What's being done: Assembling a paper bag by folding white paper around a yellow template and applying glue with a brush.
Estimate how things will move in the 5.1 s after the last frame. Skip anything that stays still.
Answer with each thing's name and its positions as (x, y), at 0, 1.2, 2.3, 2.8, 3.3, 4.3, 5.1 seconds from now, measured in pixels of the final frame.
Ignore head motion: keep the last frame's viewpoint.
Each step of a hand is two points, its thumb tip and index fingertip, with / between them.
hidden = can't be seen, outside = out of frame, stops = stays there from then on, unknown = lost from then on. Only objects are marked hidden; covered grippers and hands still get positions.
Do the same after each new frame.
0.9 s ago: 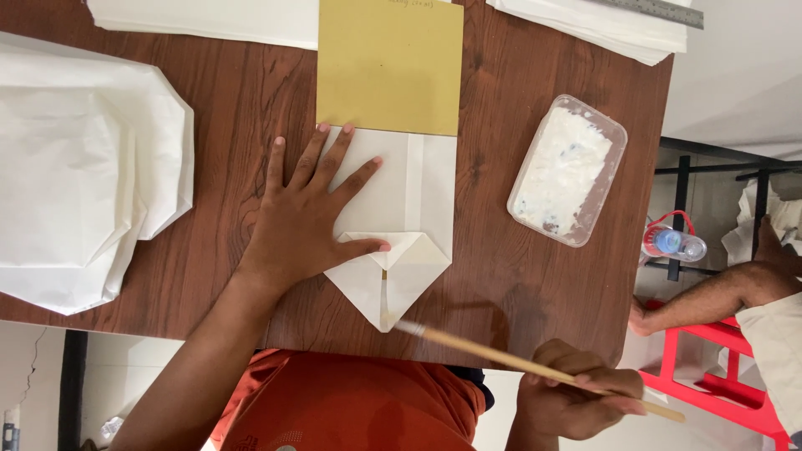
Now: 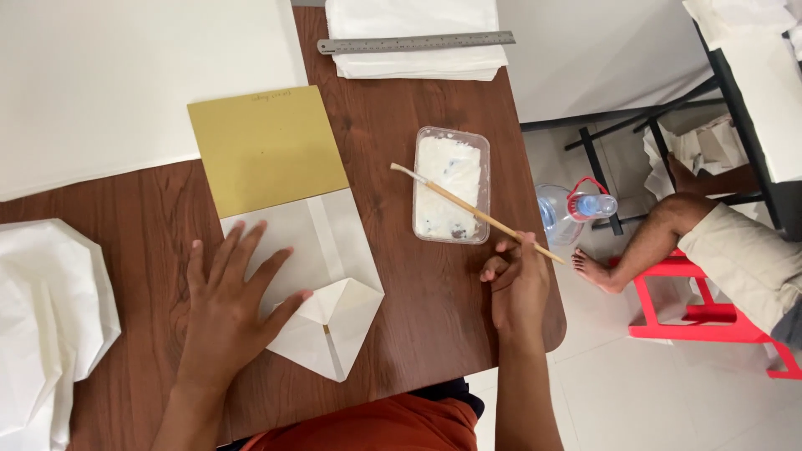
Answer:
left hand: (305, 293)/(287, 253) (320, 370)/(323, 373) (320, 361)/(323, 366) (325, 360)/(325, 360) (299, 350)/(292, 359) (314, 315)/(297, 335) (317, 308)/(288, 331)
right hand: (533, 234)/(514, 238) (356, 366)/(358, 356) (350, 350)/(349, 350) (362, 338)/(358, 332) (354, 330)/(355, 325) (348, 313)/(357, 316) (342, 310)/(355, 277)

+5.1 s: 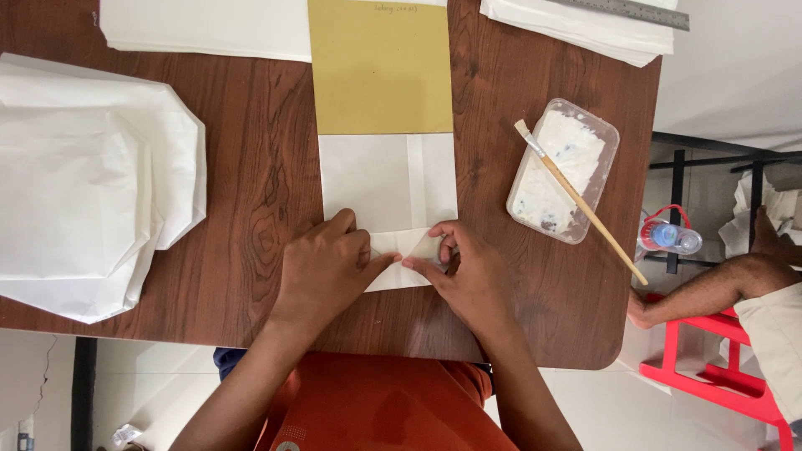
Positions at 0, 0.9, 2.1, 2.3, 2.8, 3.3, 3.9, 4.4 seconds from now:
white paper bag: (390, 209) (391, 211) (370, 242) (318, 294) (284, 295) (590, 216) (291, 205) (145, 228)
yellow cardboard template: (381, 69) (381, 69) (228, 98) (42, 206) outside (102, 216) (434, 196) (336, 185)
left hand: (388, 255)/(356, 269) (375, 297)/(373, 283) (203, 317)/(207, 225) (80, 335)/(71, 255) outside/(7, 313) outside (324, 217)/(331, 195) (314, 227)/(327, 199)
right hand: (412, 265)/(434, 238) (415, 290)/(427, 282) (475, 291)/(485, 254) (449, 327)/(447, 278) (388, 357)/(388, 358) (595, 294)/(571, 309) (362, 269)/(379, 272) (349, 276)/(344, 206)

